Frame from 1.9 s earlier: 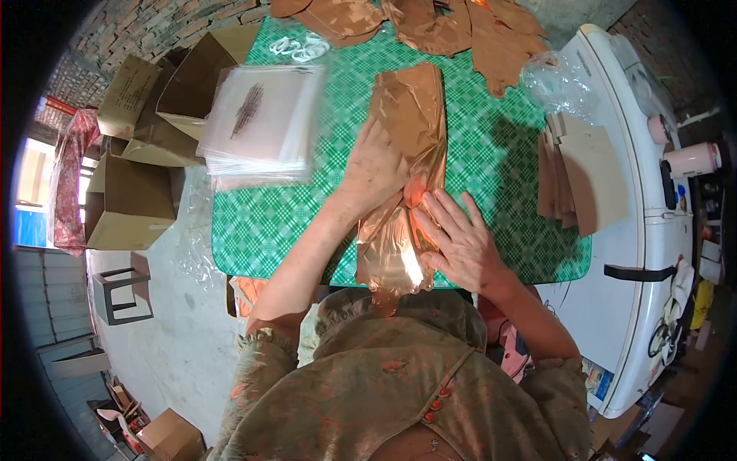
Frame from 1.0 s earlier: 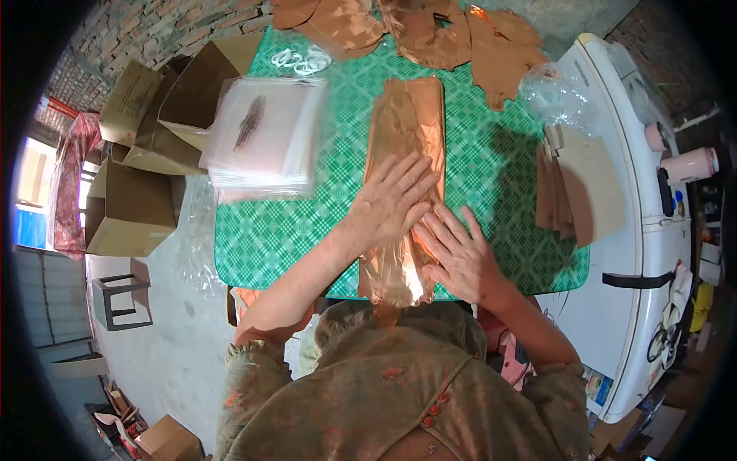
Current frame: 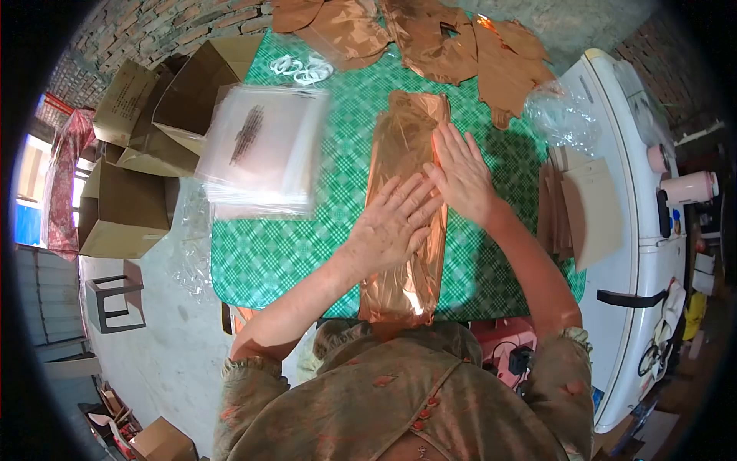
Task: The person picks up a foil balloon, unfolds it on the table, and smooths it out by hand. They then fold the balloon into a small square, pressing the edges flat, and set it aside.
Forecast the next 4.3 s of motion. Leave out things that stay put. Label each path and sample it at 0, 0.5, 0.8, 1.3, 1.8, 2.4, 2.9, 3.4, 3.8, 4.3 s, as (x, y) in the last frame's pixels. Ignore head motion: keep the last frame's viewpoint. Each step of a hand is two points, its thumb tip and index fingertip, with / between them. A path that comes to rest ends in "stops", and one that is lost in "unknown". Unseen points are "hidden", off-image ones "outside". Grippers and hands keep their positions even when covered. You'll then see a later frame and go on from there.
copper foil balloon: (407, 207) (407, 210) (407, 210) (405, 219) (408, 219) (408, 212) (406, 213) (406, 223) stops
right hand: (429, 167)/(440, 130) (428, 127)/(436, 93) (393, 154)/(382, 124) (586, 413)/(602, 413) unknown

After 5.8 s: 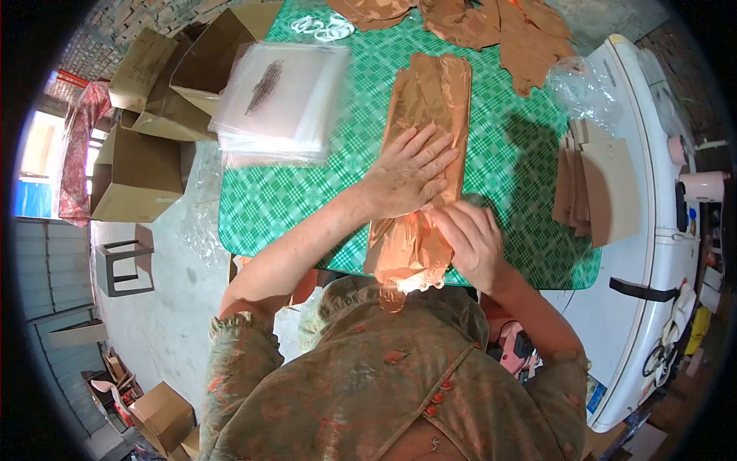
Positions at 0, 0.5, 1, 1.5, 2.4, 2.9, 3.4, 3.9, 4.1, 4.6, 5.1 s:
copper foil balloon: (421, 173) (421, 174) (423, 174) (423, 187) (424, 168) (431, 124) (429, 106) (425, 107) stops
left hand: (443, 183)/(453, 148) (439, 171)/(448, 136) (444, 154)/(439, 115) (370, 192)/(397, 156) (390, 171)/(401, 161) (399, 120)/(393, 141) (387, 149)/(378, 148) (386, 149)/(376, 153) (383, 152)/(375, 154) (384, 153)/(380, 144) (429, 153)/(441, 113)
right hand: (442, 235)/(433, 212) (452, 204)/(440, 182) (447, 194)/(433, 172) (446, 206)/(431, 182) (456, 185)/(440, 164) (456, 125)/(448, 137) (454, 123)/(444, 134) (453, 124)/(443, 135) (450, 123)/(444, 137) (447, 125)/(448, 140) (447, 126)/(443, 135)

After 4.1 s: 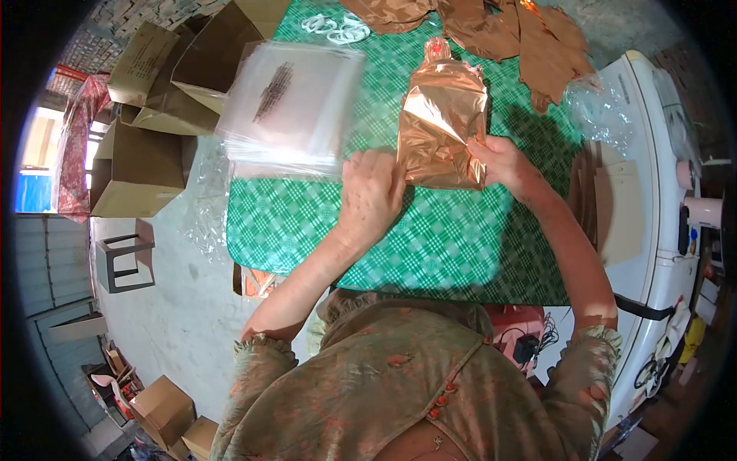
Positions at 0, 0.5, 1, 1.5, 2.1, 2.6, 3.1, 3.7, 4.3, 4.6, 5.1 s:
copper foil balloon: (443, 124) (441, 126) (444, 129) (447, 131) (445, 129) (444, 122) (444, 126) (443, 129) (444, 129) (447, 127) (432, 255)
left hand: (400, 170)/(392, 172) (401, 171)/(398, 162) (447, 172)/(461, 132) (445, 171)/(462, 136) (449, 174)/(462, 138) (452, 182)/(461, 141) (451, 181)/(464, 145) (450, 181)/(459, 147) (451, 182)/(462, 132) (450, 181)/(460, 126) (394, 262)/(417, 234)
right hand: (468, 142)/(460, 153) (465, 142)/(464, 156) (465, 144)/(459, 151) (487, 189)/(488, 186) (478, 182)/(490, 189) (441, 185)/(466, 132) (463, 119)/(482, 85) (424, 116)/(406, 89) (453, 91)/(467, 80) (463, 108)/(466, 113) (468, 276)/(469, 265)

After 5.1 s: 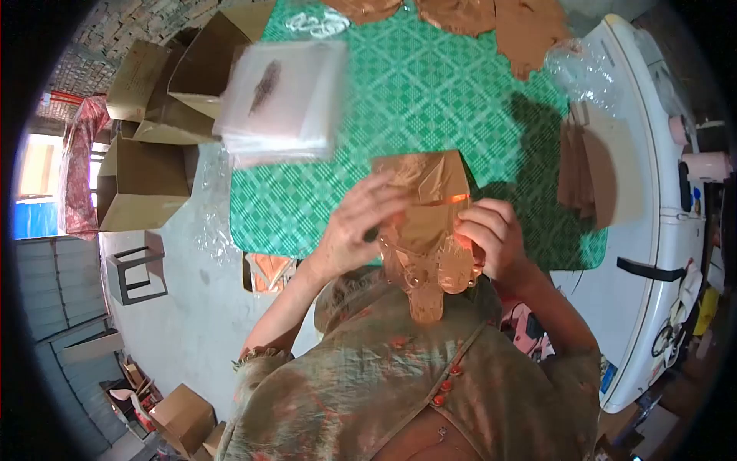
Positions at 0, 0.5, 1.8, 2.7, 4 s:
copper foil balloon: (424, 219) (426, 237) (423, 203) stops
left hand: (388, 230)/(406, 198) (394, 273)/(412, 257) (391, 234)/(383, 227) (386, 228)/(378, 226) (426, 269)/(431, 204)
right hand: (463, 238)/(460, 224) (459, 270)/(449, 255) (456, 236)/(467, 240) (452, 231)/(464, 237) (459, 231)/(470, 227)

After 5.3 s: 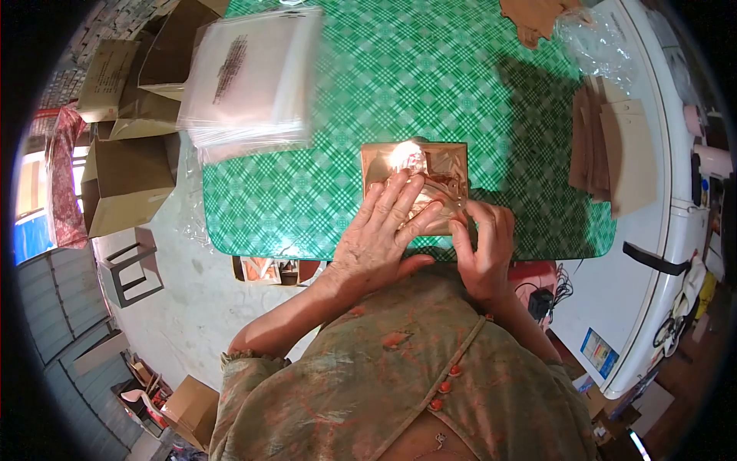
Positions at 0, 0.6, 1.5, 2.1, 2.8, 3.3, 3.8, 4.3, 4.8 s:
left hand: (423, 264)/(438, 200) (425, 263)/(439, 199) (426, 265)/(440, 203) (425, 264)/(442, 205) (433, 255)/(436, 192) (423, 225)/(431, 191) (419, 213)/(433, 184) (423, 213)/(446, 173) (422, 215)/(446, 173)
right hand: (455, 222)/(467, 203) (468, 209)/(471, 186) (445, 186)/(442, 176) (428, 174)/(428, 170) (453, 151)/(449, 137) (455, 217)/(465, 199) (453, 205)/(464, 189) (452, 199)/(463, 186) (457, 192)/(465, 192)

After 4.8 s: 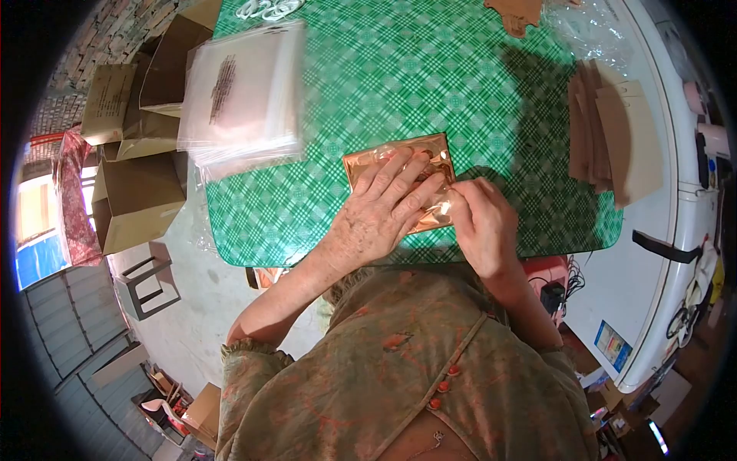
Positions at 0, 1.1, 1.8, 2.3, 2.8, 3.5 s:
left hand: (418, 218)/(437, 175) (417, 216)/(440, 177) (418, 215)/(438, 174) (394, 195)/(386, 129) (407, 194)/(389, 158) (403, 194)/(390, 177)
right hand: (450, 193)/(458, 193) (450, 177)/(462, 189) (412, 261)/(442, 186) (414, 259)/(440, 185) (413, 256)/(441, 184) (454, 232)/(502, 166)

